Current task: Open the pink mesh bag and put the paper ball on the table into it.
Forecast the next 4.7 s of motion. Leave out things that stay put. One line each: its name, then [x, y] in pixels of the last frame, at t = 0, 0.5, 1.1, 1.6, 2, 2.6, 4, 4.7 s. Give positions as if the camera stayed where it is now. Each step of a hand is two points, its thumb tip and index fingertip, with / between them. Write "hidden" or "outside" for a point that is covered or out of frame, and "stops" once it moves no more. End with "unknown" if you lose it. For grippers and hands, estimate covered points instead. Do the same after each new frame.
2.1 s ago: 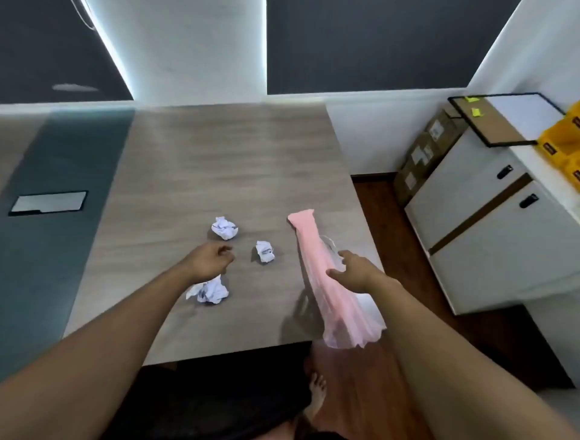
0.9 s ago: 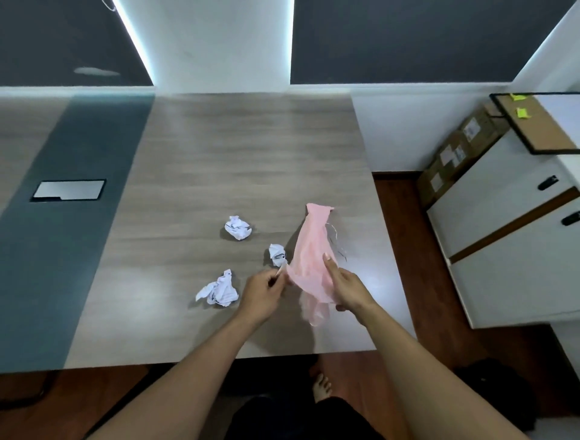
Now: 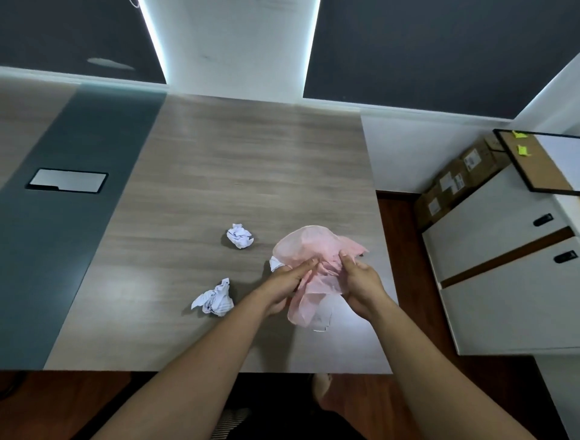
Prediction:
pink mesh bag: [315, 268] [321, 275] [326, 262] [309, 266] [308, 276] [310, 304] [311, 287] [332, 277]
large crumpled paper ball: [214, 299] [214, 299] [214, 299] [214, 299] [214, 299] [214, 299] [270, 260] [307, 285]
left hand: [321, 261]/[321, 270] [277, 282]/[284, 270] [256, 246]/[274, 261] [298, 264]/[292, 277] [288, 270]/[293, 264] [294, 247]/[286, 261] [260, 259]/[261, 257] [303, 281]/[304, 283]
right hand: [342, 253]/[331, 258] [362, 246]/[349, 264] [394, 226]/[371, 238] [332, 236]/[351, 216] [356, 212]/[330, 218] [349, 262]/[339, 249] [335, 249]/[331, 261] [376, 238]/[351, 244]

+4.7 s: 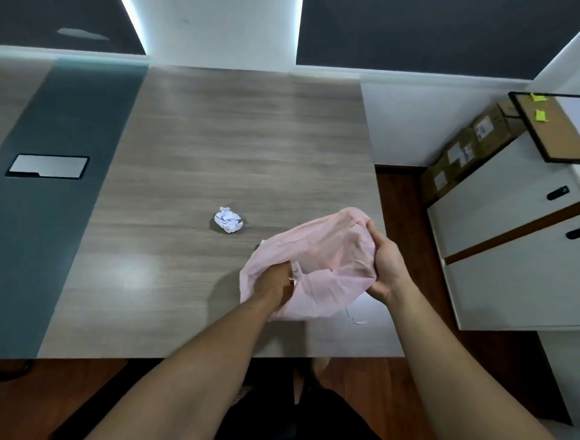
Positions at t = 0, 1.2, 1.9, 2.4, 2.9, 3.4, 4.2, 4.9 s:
pink mesh bag: [317, 265] [320, 270] [300, 259] [283, 252] [282, 254] [269, 256] [248, 271] [185, 323]
small crumpled paper ball: hidden [266, 248] [300, 242] [281, 233] [277, 236] hidden hidden hidden
round crumpled paper ball: [228, 220] [228, 220] [228, 220] [233, 214] [228, 231] [262, 248] hidden hidden
left hand: [292, 268]/[293, 269] [276, 254]/[262, 244] [307, 249]/[303, 256] [238, 216]/[232, 206] [236, 233]/[225, 229] [270, 254]/[271, 247] [206, 281]/[205, 287] [32, 332]/[53, 328]
right hand: [366, 222]/[339, 228] [346, 223]/[336, 236] [316, 210]/[303, 221] [301, 202]/[290, 213] [294, 207]/[283, 216] [272, 208]/[261, 222] [262, 228]/[248, 237] [237, 290]/[232, 292]

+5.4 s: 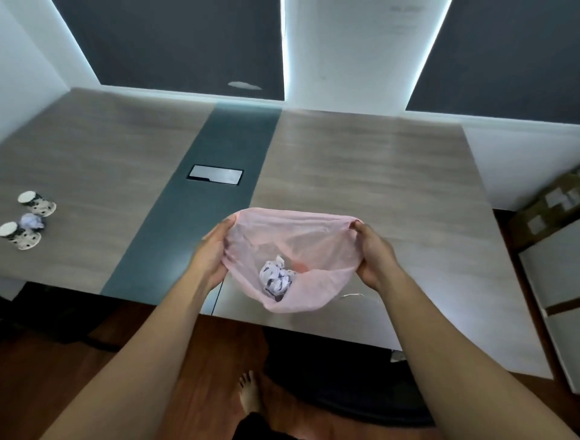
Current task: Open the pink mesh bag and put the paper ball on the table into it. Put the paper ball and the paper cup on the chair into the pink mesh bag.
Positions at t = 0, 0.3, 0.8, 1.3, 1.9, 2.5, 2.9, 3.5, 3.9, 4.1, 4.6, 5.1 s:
pink mesh bag: [292, 258] [271, 229] [261, 222] [257, 236] [264, 253] [264, 253] [264, 253] [264, 253] [264, 253] [264, 253] [270, 250] [280, 260]
black office chair: [344, 377] [344, 377] [344, 377] [344, 377] [344, 377] [344, 366] [336, 387] [323, 427] outside stops
left hand: [236, 222]/[246, 225] [212, 188]/[222, 190] [204, 193]/[211, 196] [207, 209]/[205, 208] [235, 248]/[243, 244] [292, 396]/[307, 371] outside/[297, 416] outside [261, 413]/[260, 422] [252, 314]/[255, 315] [246, 260]/[250, 257] [265, 232]/[272, 244]
right hand: [349, 225]/[343, 230] [314, 199]/[310, 202] [286, 201]/[284, 201] [282, 222]/[283, 220] [314, 292]/[314, 291] [334, 426]/[343, 386] outside/[339, 430] outside outside [302, 376]/[305, 373] [283, 291]/[298, 298] [285, 277]/[293, 282]

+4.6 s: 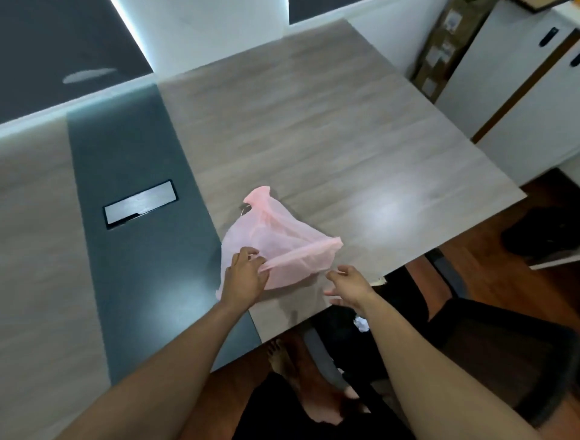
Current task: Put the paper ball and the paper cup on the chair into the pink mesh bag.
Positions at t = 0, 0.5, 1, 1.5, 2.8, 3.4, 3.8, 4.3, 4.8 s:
pink mesh bag: [275, 243] [295, 247] [307, 249] [320, 272] [358, 399] [336, 356] [333, 356] [331, 348] [335, 340]
white crumpled paper ball: [362, 323] [362, 323] [362, 323] [362, 323] hidden hidden hidden [367, 342] [361, 317]
left hand: [267, 271]/[266, 265] [271, 230]/[285, 237] [283, 230]/[288, 239] [299, 263]/[313, 267] [329, 367]/[356, 379] [296, 328]/[312, 341] [297, 336]/[308, 339] [305, 330]/[312, 330] [308, 329]/[321, 325]
right hand: [326, 273]/[336, 269] [317, 260]/[323, 258] [364, 273]/[360, 271] [386, 352]/[388, 356] [414, 357]/[391, 384] [388, 344]/[384, 353] [376, 341]/[374, 346] [366, 347]/[369, 338] [363, 313]/[356, 313]

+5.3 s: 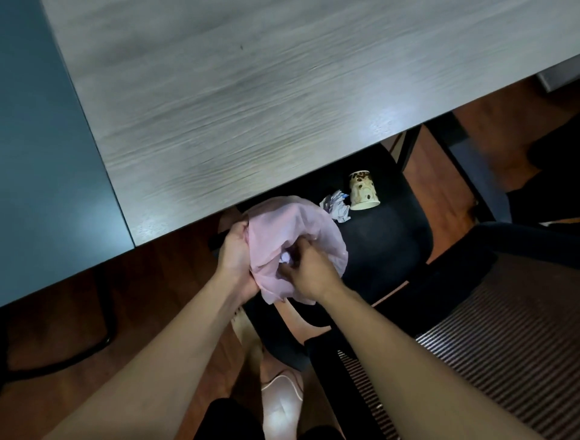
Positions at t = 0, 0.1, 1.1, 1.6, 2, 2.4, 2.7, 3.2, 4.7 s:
pink mesh bag: [292, 245] [289, 245] [284, 254] [277, 253] [270, 249] [280, 251] [280, 251] [275, 253] hidden
white crumpled paper ball: [285, 258] [286, 261] [303, 259] hidden hidden hidden hidden hidden hidden
grayish crumpled paper ball: [336, 206] [336, 206] [334, 229] [296, 258] [294, 240] [301, 240] [302, 240] hidden hidden
patterned paper cup: [363, 191] [363, 191] [363, 191] [363, 191] [363, 191] [363, 191] [363, 191] [310, 249] hidden
left hand: [256, 222]/[277, 225] [251, 223]/[276, 223] [236, 226]/[270, 227] [231, 231]/[259, 228] [225, 232]/[260, 227] [224, 233]/[257, 233] [224, 232]/[256, 233] [224, 227]/[263, 229] unknown
right hand: [280, 264]/[283, 253] [287, 265]/[292, 244] [332, 236]/[334, 226] [305, 256]/[301, 247] [291, 231]/[296, 225] [359, 191]/[385, 173] [355, 199]/[384, 187] [317, 245]/[311, 241] [551, 243]/[430, 238]

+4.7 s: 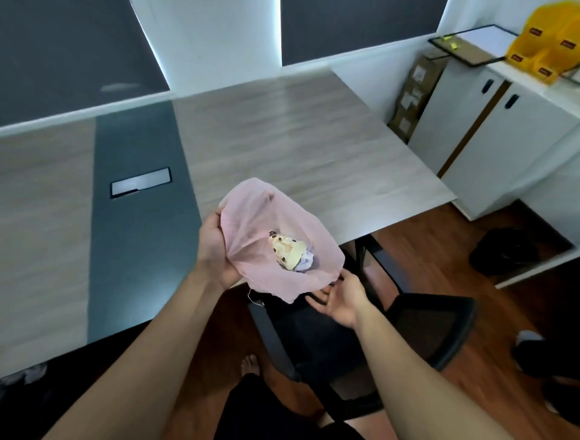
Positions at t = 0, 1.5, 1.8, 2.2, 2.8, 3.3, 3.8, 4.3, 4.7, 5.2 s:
pink mesh bag: [276, 240] [246, 207] [242, 207] [249, 206] stops
black office chair: [358, 331] [358, 331] [358, 331] [358, 331] [351, 323] [352, 320] [340, 289] [333, 262] [332, 256] [313, 255]
left hand: [231, 206]/[261, 204] [169, 183]/[176, 175] [166, 182]/[158, 177] [193, 211]/[189, 192] [388, 369]/[377, 355] [410, 393]/[378, 362] [362, 322]/[339, 303] [330, 282]/[313, 269] [322, 255]/[313, 273] [214, 186]/[230, 207]
right hand: [337, 269]/[317, 271] [293, 183]/[294, 186] [284, 186]/[287, 191] [301, 211]/[322, 211] [393, 338]/[407, 356] [407, 350]/[410, 363] [365, 298]/[366, 303] [336, 264]/[341, 271] [336, 265]/[342, 271] [295, 160]/[301, 162]

